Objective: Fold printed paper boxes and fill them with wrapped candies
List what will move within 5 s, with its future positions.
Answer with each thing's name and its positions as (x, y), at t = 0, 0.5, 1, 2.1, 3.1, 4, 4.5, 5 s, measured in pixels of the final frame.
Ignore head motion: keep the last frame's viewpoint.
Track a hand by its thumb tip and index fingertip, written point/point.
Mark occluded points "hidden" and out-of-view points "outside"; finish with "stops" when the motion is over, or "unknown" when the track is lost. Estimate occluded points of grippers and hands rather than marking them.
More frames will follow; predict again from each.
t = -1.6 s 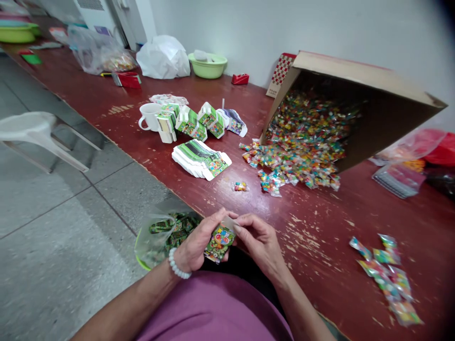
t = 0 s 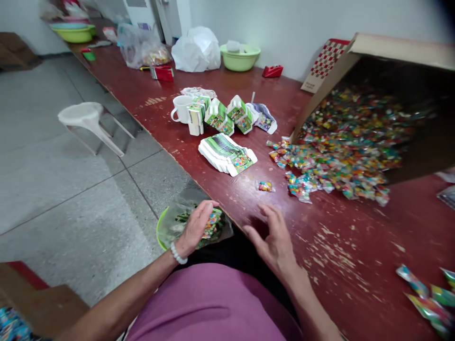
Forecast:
green printed paper box: (241, 160) (241, 160) (243, 158) (246, 175) (254, 240) (254, 239) (253, 239) (250, 226)
left hand: (215, 205)/(220, 207) (235, 168)/(231, 161) (236, 165)/(232, 165) (235, 181)/(233, 188) (249, 251)/(269, 257) (262, 255)/(263, 260) (261, 253)/(258, 257) (263, 227)/(260, 234)
right hand: (249, 226)/(258, 204) (270, 198)/(271, 190) (273, 195)/(276, 189) unknown

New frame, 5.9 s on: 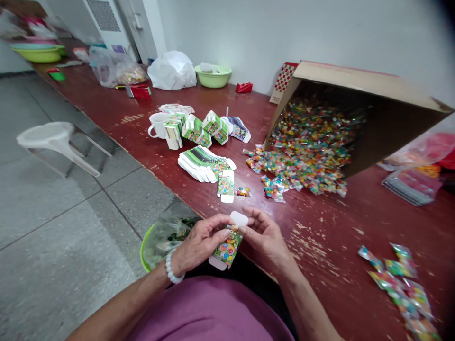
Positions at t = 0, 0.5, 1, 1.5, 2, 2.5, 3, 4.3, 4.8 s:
green printed paper box: (228, 245) (221, 247) (226, 246) (226, 243) (219, 236) (221, 227) (217, 227) (236, 254) (230, 239)
colorful wrapped candy: (244, 191) (244, 191) (244, 191) (244, 191) (244, 191) (244, 191) (249, 189) (247, 237) hidden
left hand: (233, 233)/(237, 229) (224, 217)/(240, 222) (229, 221)/(244, 228) (237, 221)/(245, 218) (221, 213)/(229, 210) (229, 226)/(223, 211) (222, 220)/(221, 206) (238, 263)/(242, 247) (229, 216)/(242, 229)
right hand: (242, 228)/(243, 217) (236, 232)/(230, 236) (234, 226)/(231, 230) (235, 231)/(233, 234) (244, 194)/(247, 191) (248, 192)/(252, 188) (250, 194)/(251, 189) (253, 230)/(246, 223) (247, 233)/(247, 225)

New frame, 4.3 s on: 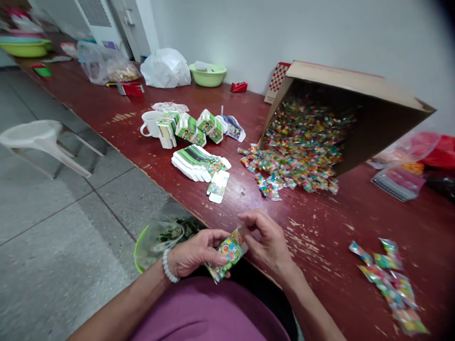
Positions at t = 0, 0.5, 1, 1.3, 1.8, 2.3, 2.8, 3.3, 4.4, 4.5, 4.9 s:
green printed paper box: (229, 253) (223, 238) (220, 240) (222, 242) (221, 245) (218, 240) (220, 238) (217, 259) hidden hidden hidden
green printed paper box: (218, 186) (218, 186) (218, 186) (218, 186) (218, 186) (218, 186) (218, 186) (218, 186) (215, 188) (216, 188) (215, 200)
left hand: (231, 262)/(235, 246) (222, 215)/(235, 228) (222, 218)/(231, 227) (223, 214)/(235, 226) (222, 214)/(238, 223) (224, 216)/(232, 222) (220, 210)/(233, 220) (223, 246)/(224, 240) (205, 198)/(205, 186) (209, 198)/(206, 185) (212, 202)/(210, 188)
right hand: (246, 228)/(239, 221) (240, 231)/(241, 224) (231, 232)/(233, 232) (234, 227)/(234, 220) (231, 228)/(226, 227) (221, 246)/(221, 224) (221, 251)/(219, 218) (213, 265)/(211, 236) (215, 194)/(224, 179) (215, 196)/(224, 181) (221, 194)/(227, 184)

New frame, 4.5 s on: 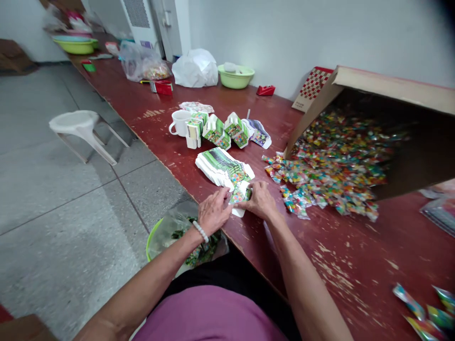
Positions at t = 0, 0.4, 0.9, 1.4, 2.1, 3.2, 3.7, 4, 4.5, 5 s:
green printed paper box: (240, 195) (238, 207) (241, 216) (249, 243) (258, 252) (265, 242) (268, 244) (264, 261) (259, 263) (259, 257)
left hand: (232, 204)/(230, 191) (235, 209)/(234, 194) (247, 217)/(245, 210) (257, 270)/(268, 258) (278, 279)/(265, 280) (283, 259)/(277, 255) (271, 247)/(259, 218) (270, 247)/(270, 243) (269, 236)/(270, 236) (266, 227)/(277, 238)
right hand: (237, 202)/(247, 188) (245, 202)/(251, 192) (256, 205)/(257, 208) (267, 224)/(264, 224) (274, 254)/(270, 253) unknown

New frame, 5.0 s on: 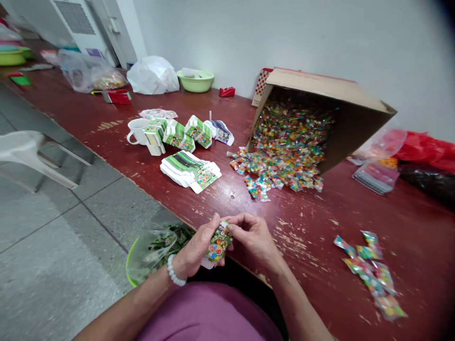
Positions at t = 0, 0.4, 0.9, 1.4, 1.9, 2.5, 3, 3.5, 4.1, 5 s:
green printed paper box: (218, 243) (216, 245) (215, 219) (214, 218) (216, 228) (225, 240) (227, 238) (224, 240) (213, 243) (214, 245)
colorful wrapped candy: hidden hidden (253, 188) (239, 218) (235, 222) (233, 224) (233, 227) hidden hidden hidden
left hand: (221, 215)/(237, 224) (221, 214)/(235, 224) (223, 210)/(220, 204) (215, 209)/(208, 201) (216, 230)/(212, 215) (226, 254)/(234, 237) (225, 254)/(239, 229) (229, 250)/(238, 228) (218, 222)/(224, 228) (215, 214)/(233, 226)
right hand: (226, 226)/(227, 228) (226, 230)/(221, 232) (251, 195)/(251, 191) (247, 214)/(244, 212) (241, 222)/(244, 215) (243, 218)/(237, 224) (244, 220)/(237, 222) (235, 227)/(229, 226) (225, 235)/(222, 233) (218, 230)/(219, 229)

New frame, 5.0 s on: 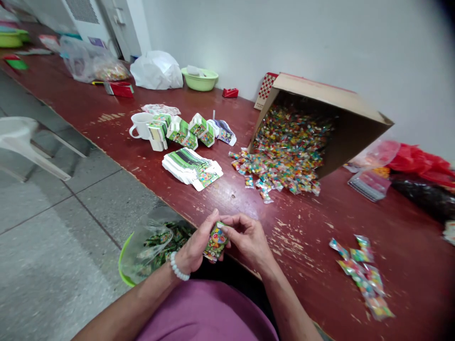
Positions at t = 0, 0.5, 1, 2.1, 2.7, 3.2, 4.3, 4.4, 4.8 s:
green printed paper box: (216, 242) (212, 241) (187, 235) hidden hidden hidden hidden hidden hidden
green printed paper box: (208, 174) (208, 174) (208, 174) (207, 171) (218, 226) (217, 253) (225, 248) (227, 248) (219, 242)
left hand: (218, 211)/(234, 224) (221, 216)/(226, 220) (196, 218)/(201, 212) (212, 186)/(204, 174) (221, 220)/(216, 215) (210, 267)/(237, 270) (235, 251)/(240, 256) (237, 257)/(237, 263) (237, 249)/(233, 256)
right hand: (222, 227)/(221, 225) (208, 255)/(216, 220) (185, 254)/(202, 206) (219, 235)/(216, 226) (236, 213)/(238, 204) (225, 239)/(225, 214) (237, 247)/(240, 250) (234, 249)/(237, 248) (231, 233)/(232, 228)

